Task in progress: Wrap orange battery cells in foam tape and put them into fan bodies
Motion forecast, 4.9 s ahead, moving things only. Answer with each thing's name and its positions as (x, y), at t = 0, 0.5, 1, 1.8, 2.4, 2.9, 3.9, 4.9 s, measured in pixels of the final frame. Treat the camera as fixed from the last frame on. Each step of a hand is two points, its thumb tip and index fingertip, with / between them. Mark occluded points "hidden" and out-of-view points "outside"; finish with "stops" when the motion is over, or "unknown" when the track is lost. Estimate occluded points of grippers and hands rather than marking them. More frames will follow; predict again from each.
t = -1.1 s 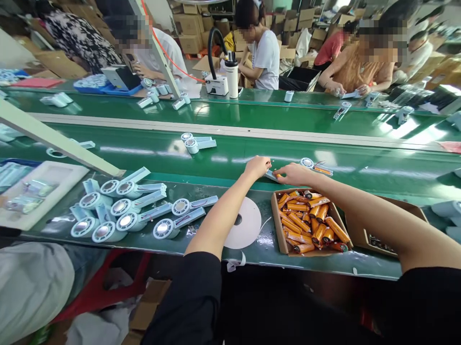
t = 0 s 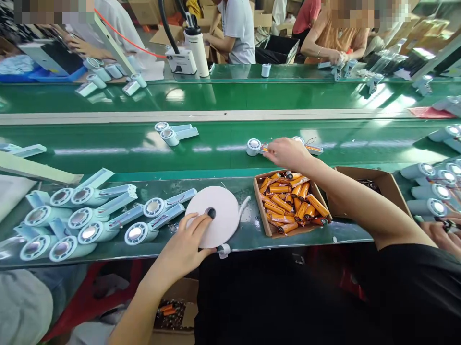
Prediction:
white foam tape roll: (213, 216) (225, 204) (223, 206) (234, 220) (228, 214) stops
orange battery cell: (266, 149) (329, 148) stops
orange battery cell: hidden hidden (286, 197) (296, 189) (320, 198) (265, 148) (250, 154) (270, 155)
light blue fan body: (257, 148) (307, 144) stops
light blue fan body: (166, 204) (166, 204) (166, 204) (166, 204) (177, 193) (243, 158) (241, 150) (258, 152)
light blue fan body: (178, 135) (178, 135) (178, 135) (178, 135) (178, 135) (178, 135) hidden (184, 164)
light blue fan body: (170, 127) (170, 127) (170, 127) (170, 127) (170, 127) (170, 127) hidden (169, 181)
left hand: (211, 242)/(217, 217) (231, 231)/(226, 210) (227, 230)/(227, 214) (251, 243)/(243, 223) (181, 200)/(178, 205) (240, 157)/(241, 158) unknown
right hand: (264, 160)/(270, 160) (268, 208)/(270, 206) (277, 201)/(272, 191) (312, 190)/(311, 182) (318, 201)/(334, 186) (262, 152)/(261, 139) (249, 160)/(252, 162) (265, 159)/(262, 157)

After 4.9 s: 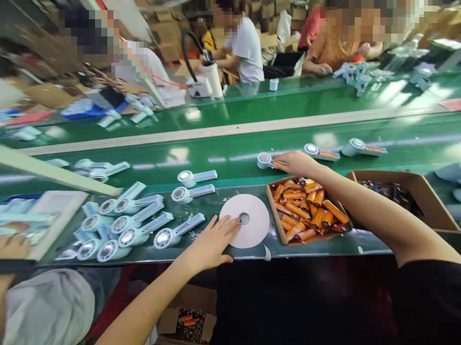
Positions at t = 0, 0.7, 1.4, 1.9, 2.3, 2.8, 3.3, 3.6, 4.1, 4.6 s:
white foam tape roll: (244, 220) (207, 205) (240, 208) (234, 214) (256, 233) (237, 195) stops
orange battery cell: (280, 163) (342, 163) stops
orange battery cell: hidden hidden (292, 200) (291, 201) (317, 186) (306, 190) (296, 156) (262, 152) (256, 161) (258, 159)
light blue fan body: (269, 161) (330, 160) stops
light blue fan body: (195, 177) (195, 177) (195, 177) (195, 177) (195, 177) (195, 177) (244, 158) (251, 163) (253, 163) (249, 157)
left hand: (228, 251)/(240, 224) (231, 236)/(224, 214) (237, 230)/(246, 212) (256, 240)/(247, 220) (269, 255)/(263, 232) (238, 200)/(236, 200) (236, 163)/(239, 162) (243, 167)/(244, 166) (250, 155)/(251, 157) (228, 223)/(237, 202)
right hand: (276, 167)/(273, 165) (264, 283)/(273, 285) (292, 211)/(288, 199) (289, 212)/(290, 198) (322, 190)/(322, 177) (308, 198)/(320, 177) (295, 167)/(304, 146) (261, 158)/(257, 146) (258, 165)/(255, 160) (260, 162)/(256, 160)

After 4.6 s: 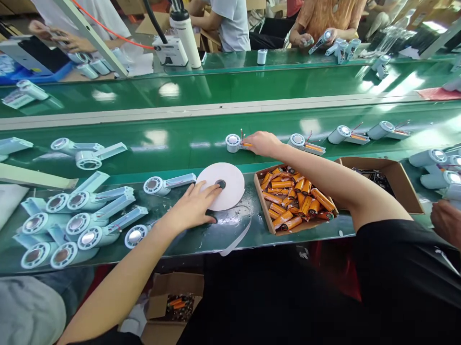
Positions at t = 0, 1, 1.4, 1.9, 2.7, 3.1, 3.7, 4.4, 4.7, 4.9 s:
white foam tape roll: (220, 186) (230, 188) (235, 188) (235, 200) (231, 204) (228, 210) stops
orange battery cell: (247, 145) (287, 140) stops
orange battery cell: hidden hidden (276, 188) (283, 186) (289, 192) (291, 184) (314, 175) (243, 143) (237, 151) (240, 151)
light blue fan body: (236, 143) (287, 134) stops
light blue fan body: (166, 184) (166, 184) (166, 184) (166, 184) (166, 184) (166, 184) (166, 184) (231, 153) (232, 154) (235, 154)
right hand: (249, 149)/(244, 146) (267, 197)/(268, 199) (270, 193)/(273, 191) (285, 203)/(295, 195) (285, 192)/(290, 180) (286, 188)/(300, 174) (312, 180)/(327, 161) (239, 144)/(240, 138) (236, 155)/(233, 149) (237, 156)/(236, 147)

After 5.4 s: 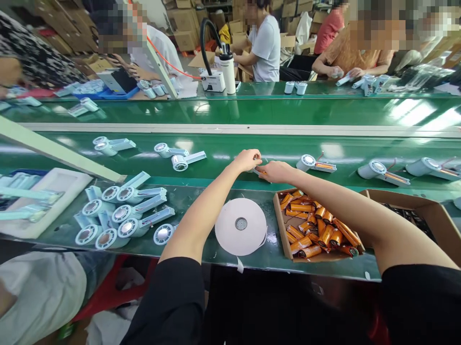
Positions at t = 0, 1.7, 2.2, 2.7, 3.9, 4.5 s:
white foam tape roll: (241, 225) (241, 225) (241, 225) (241, 225) (225, 208) (245, 221)
orange battery cell: (264, 174) (288, 168) hidden hidden (353, 171) (353, 171)
light blue fan body: (259, 171) (282, 164) (284, 162) (287, 161) (343, 166) (343, 166)
light blue fan body: (187, 160) (195, 195) (189, 194) stops
light blue fan body: (169, 150) (199, 183) stops
light blue fan body: (115, 147) (115, 147) (137, 144) (215, 163) (237, 177) (237, 177)
light blue fan body: (104, 141) (104, 141) (123, 138) (200, 148) (246, 190) (246, 190)
left hand: (257, 160)/(256, 158) (205, 203)/(210, 195) (144, 147)/(142, 144) (209, 167)/(213, 166) (243, 236)/(240, 212) (241, 243)/(253, 224)
right hand: (261, 176)/(260, 173) (292, 171)/(288, 170) unknown

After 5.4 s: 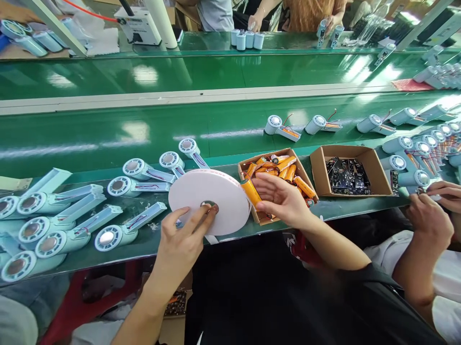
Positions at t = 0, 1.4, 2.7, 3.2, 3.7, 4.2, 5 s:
white foam tape roll: (209, 202) (240, 198) (240, 198) (242, 196) (166, 179) (216, 184) (224, 190)
orange battery cell: (252, 194) hidden hidden (244, 135) stops
orange battery cell: hidden hidden hidden hidden hidden (292, 161) (270, 185)
light blue fan body: (193, 152) (214, 155) (222, 134) (233, 129) stops
left hand: (192, 229)/(216, 206) (213, 157)/(216, 154) (223, 124)/(224, 126) (223, 220)/(236, 203) (215, 203)/(189, 178) (220, 210)/(218, 189) (212, 213)/(231, 197)

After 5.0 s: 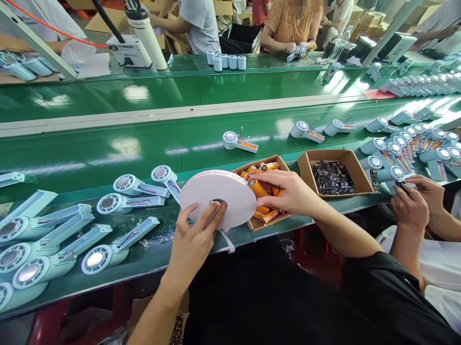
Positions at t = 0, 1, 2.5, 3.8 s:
white foam tape roll: (218, 199) (251, 196) (251, 196) (207, 184)
orange battery cell: (258, 190) (323, 143) (228, 140) (242, 144)
light blue fan body: (167, 179) (167, 179) (220, 145) (231, 140)
left hand: (206, 222)/(224, 205) (217, 200)/(223, 186) (219, 145)/(220, 145) (213, 209)/(206, 185)
right hand: (254, 205)/(248, 176) (323, 155)/(349, 129) (227, 143)/(224, 135) (258, 198)/(249, 191)

